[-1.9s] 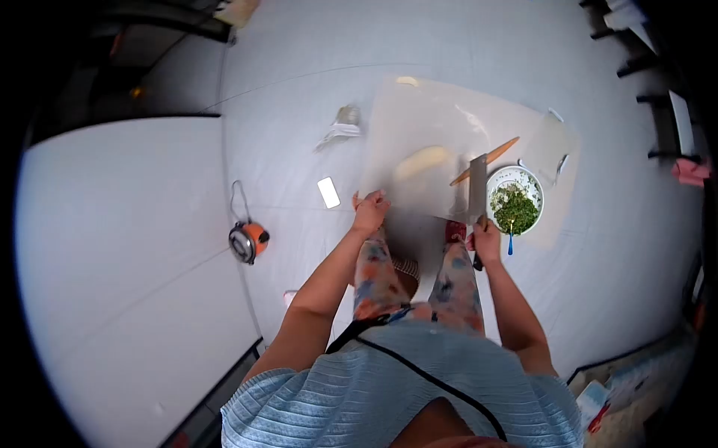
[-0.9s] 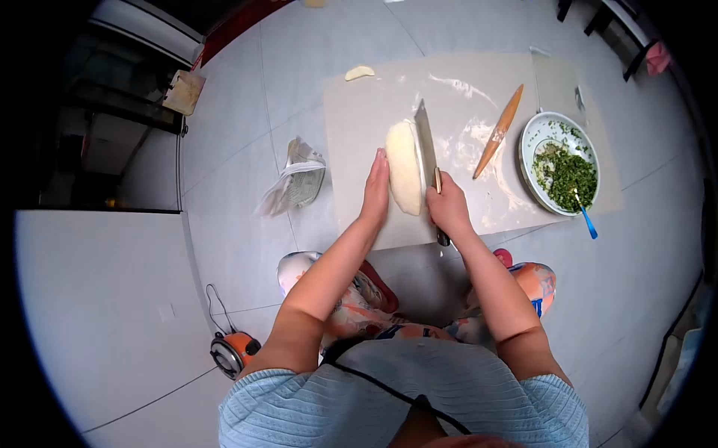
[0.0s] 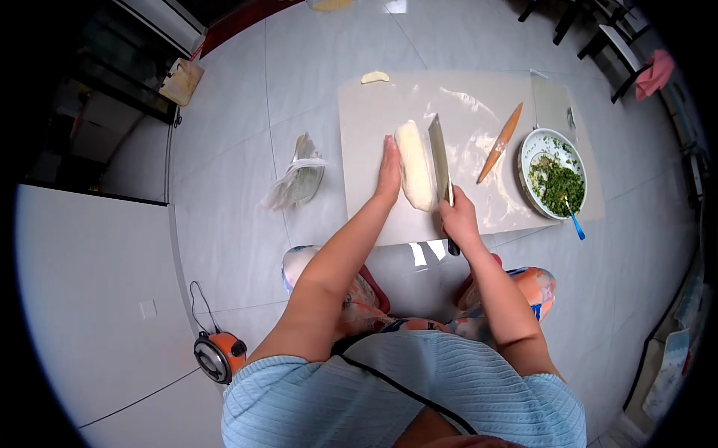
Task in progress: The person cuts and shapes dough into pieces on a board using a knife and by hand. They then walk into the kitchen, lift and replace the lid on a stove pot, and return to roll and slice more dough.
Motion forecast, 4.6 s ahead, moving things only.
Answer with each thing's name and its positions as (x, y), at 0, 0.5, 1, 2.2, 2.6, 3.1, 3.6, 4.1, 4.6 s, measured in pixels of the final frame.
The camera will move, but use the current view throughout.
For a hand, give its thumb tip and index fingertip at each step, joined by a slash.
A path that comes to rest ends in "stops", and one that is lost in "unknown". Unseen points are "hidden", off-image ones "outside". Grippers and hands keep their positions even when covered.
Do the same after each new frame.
steel cleaver with black handle: (440, 164) (435, 167) (408, 151) (409, 145) (409, 145) (413, 144) (425, 174) (420, 189) (428, 187)
long piece of pale dough: (415, 166) (411, 166) (409, 171) (420, 152) stops
shorter strip of pale dough: hidden hidden hidden (404, 166) (403, 164) (398, 167) (398, 170) (397, 173) (392, 183)
left hand: (395, 146)/(394, 139) (397, 162)/(390, 150) (401, 141)/(394, 125) (402, 140)/(398, 124) (399, 143)/(396, 131) (391, 143)/(390, 133) (412, 197)/(417, 178) (406, 197)/(410, 182) (395, 206)/(402, 195)
right hand: (445, 202)/(444, 190) (439, 203)/(439, 191) (415, 184)/(421, 181) (416, 176)/(421, 178) (416, 174)/(421, 174) (418, 175)/(423, 177) (438, 215)/(444, 215) (437, 228)/(444, 225) (443, 225)/(448, 222)

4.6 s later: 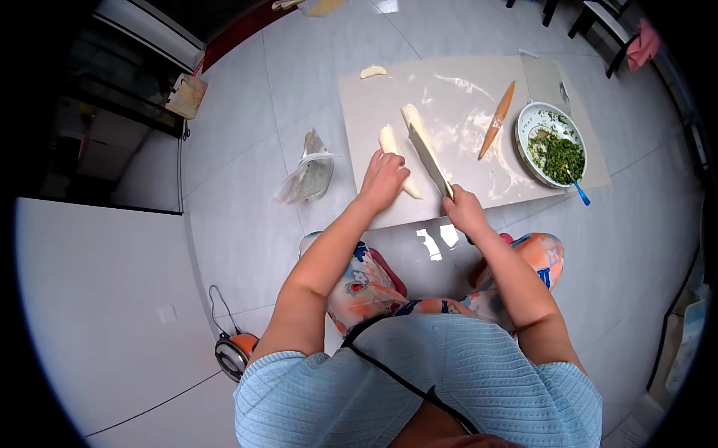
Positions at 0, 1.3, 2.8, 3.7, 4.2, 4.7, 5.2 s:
steel cleaver with black handle: (430, 164) (594, 153) stops
long piece of pale dough: (424, 141) (430, 151) (415, 171) (426, 165) (419, 175) (413, 156) (424, 182)
shorter strip of pale dough: (396, 164) (378, 120) stops
left hand: (401, 185)/(407, 174) (436, 130)/(444, 112) (388, 181)/(391, 164) (426, 175)/(425, 149) (423, 173)/(416, 151) (415, 158)/(406, 139) (411, 199)/(407, 174)
right hand: (448, 198)/(452, 196) (592, 173)/(598, 167) (444, 178)/(436, 162) (429, 173)/(426, 143) (416, 177)/(423, 150) (417, 149)/(417, 126) (448, 186)/(444, 161)

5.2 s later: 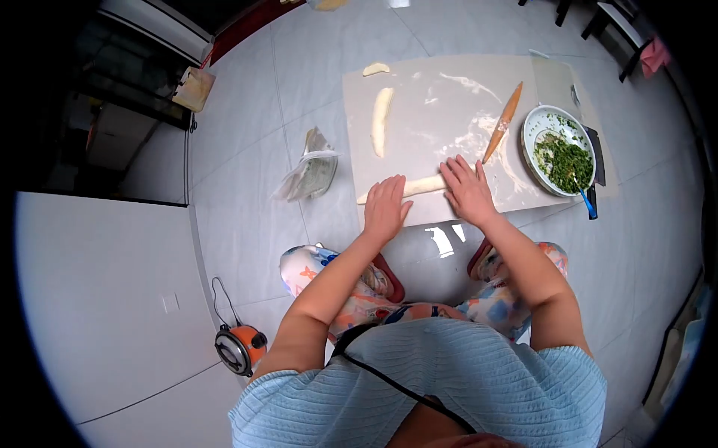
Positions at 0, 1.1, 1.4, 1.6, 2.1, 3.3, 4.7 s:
long piece of pale dough: (423, 186) (421, 160) (413, 162) (410, 162) (432, 168) (426, 147) (401, 149)
left hand: (409, 203)/(405, 177) (497, 203)/(506, 177) (461, 156)/(461, 137) (456, 148)/(452, 136) (443, 172)/(439, 162) (421, 105)/(418, 109) (461, 127)/(447, 109)
right hand: (448, 191)/(444, 165) (554, 120)/(551, 108) (540, 121)/(537, 112) (488, 136)/(486, 138) (481, 122)/(477, 128) (426, 170)/(426, 166) (501, 124)/(502, 125)

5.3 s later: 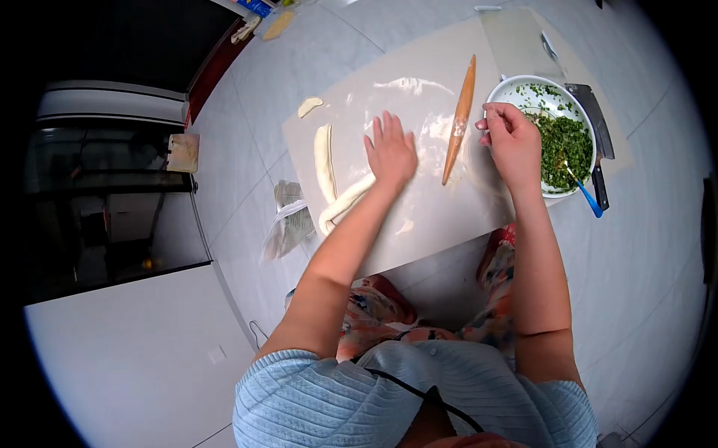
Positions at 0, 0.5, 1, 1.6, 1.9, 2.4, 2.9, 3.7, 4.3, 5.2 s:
steel cleaver with black handle: (597, 125) (597, 125) (594, 122) (643, 103) (434, 136) (397, 180) (401, 181) (393, 185) (390, 191) (380, 195)
long piece of pale dough: (355, 194) (351, 203) (334, 210) (339, 213) (341, 213) (340, 211) (336, 213) (332, 214) (329, 218) (330, 221)
left hand: (409, 137)/(394, 117) (436, 181)/(426, 155) (378, 177)/(362, 161) (401, 189)/(392, 175) (405, 190)/(395, 177) (400, 181)/(394, 174) (395, 190)/(387, 178) (388, 189)/(381, 182) (391, 196)/(384, 190) (376, 192)/(373, 188)
right hand: (489, 112)/(482, 108) (612, 125)/(605, 114) (598, 173)/(608, 163) (614, 172)/(620, 158) (464, 216)/(465, 192) (446, 227)/(444, 215) (445, 221)/(445, 216) (439, 224)/(441, 219) (437, 235)/(437, 230) (430, 234)/(431, 226)

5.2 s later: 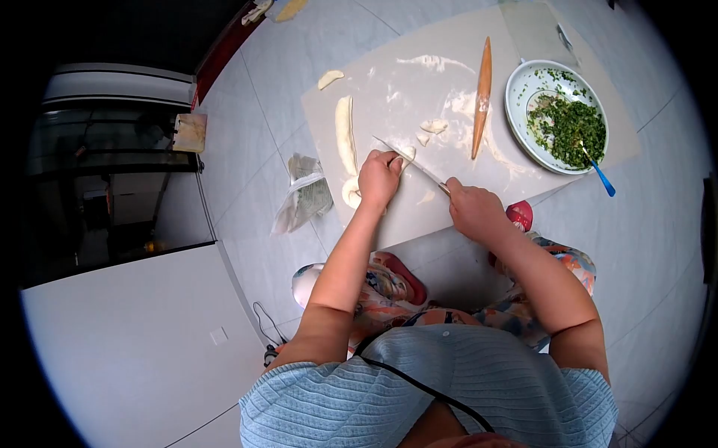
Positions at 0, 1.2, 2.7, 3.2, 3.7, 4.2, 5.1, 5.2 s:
steel cleaver with black handle: (408, 159) (408, 159) (415, 155) (407, 156) (417, 138) (402, 168) (403, 166) (397, 170)
left hand: (400, 160)/(396, 157) (396, 179)/(386, 170) (401, 156)/(394, 149) (403, 166)/(394, 156) (407, 177)/(395, 172) (403, 178)/(393, 172) (405, 180)/(393, 175) (404, 182)/(393, 178)
right hand: (456, 200)/(457, 193) (451, 198)/(454, 190) (449, 193)/(457, 188) (444, 197)/(453, 192) (450, 183)/(458, 180) (442, 208)/(449, 204) (440, 205)/(448, 200) (438, 212)/(446, 207)

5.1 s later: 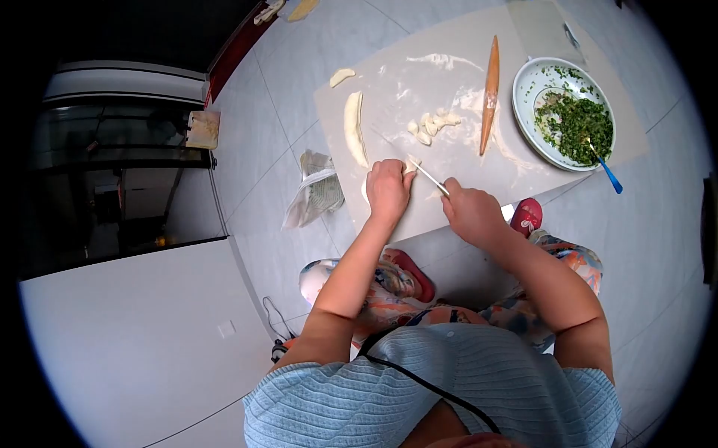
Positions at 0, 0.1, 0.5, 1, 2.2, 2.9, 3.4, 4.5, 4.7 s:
steel cleaver with black handle: (411, 160) (405, 164) (408, 167) (417, 155) (406, 167) (414, 151) (402, 171) (401, 174) (412, 153)
long piece of pale dough: (367, 185) (367, 187) (395, 177) (386, 192) (393, 200) (394, 205) (400, 191) (395, 191) (394, 205)
left hand: (414, 175)/(402, 170) (413, 177)/(402, 173) (403, 181)/(394, 172) (397, 168)/(395, 162) (400, 173)/(397, 171) (400, 179)/(397, 178) (407, 188)/(393, 176) (400, 192)/(388, 182) (399, 194)/(394, 187)
right hand: (447, 199)/(455, 194) (445, 206)/(453, 201) (446, 205)/(453, 203) (449, 192)/(456, 188) (442, 204)/(450, 200) (446, 190)/(454, 188) (440, 207)/(447, 203) (440, 208)/(445, 207) (447, 195)/(453, 193)

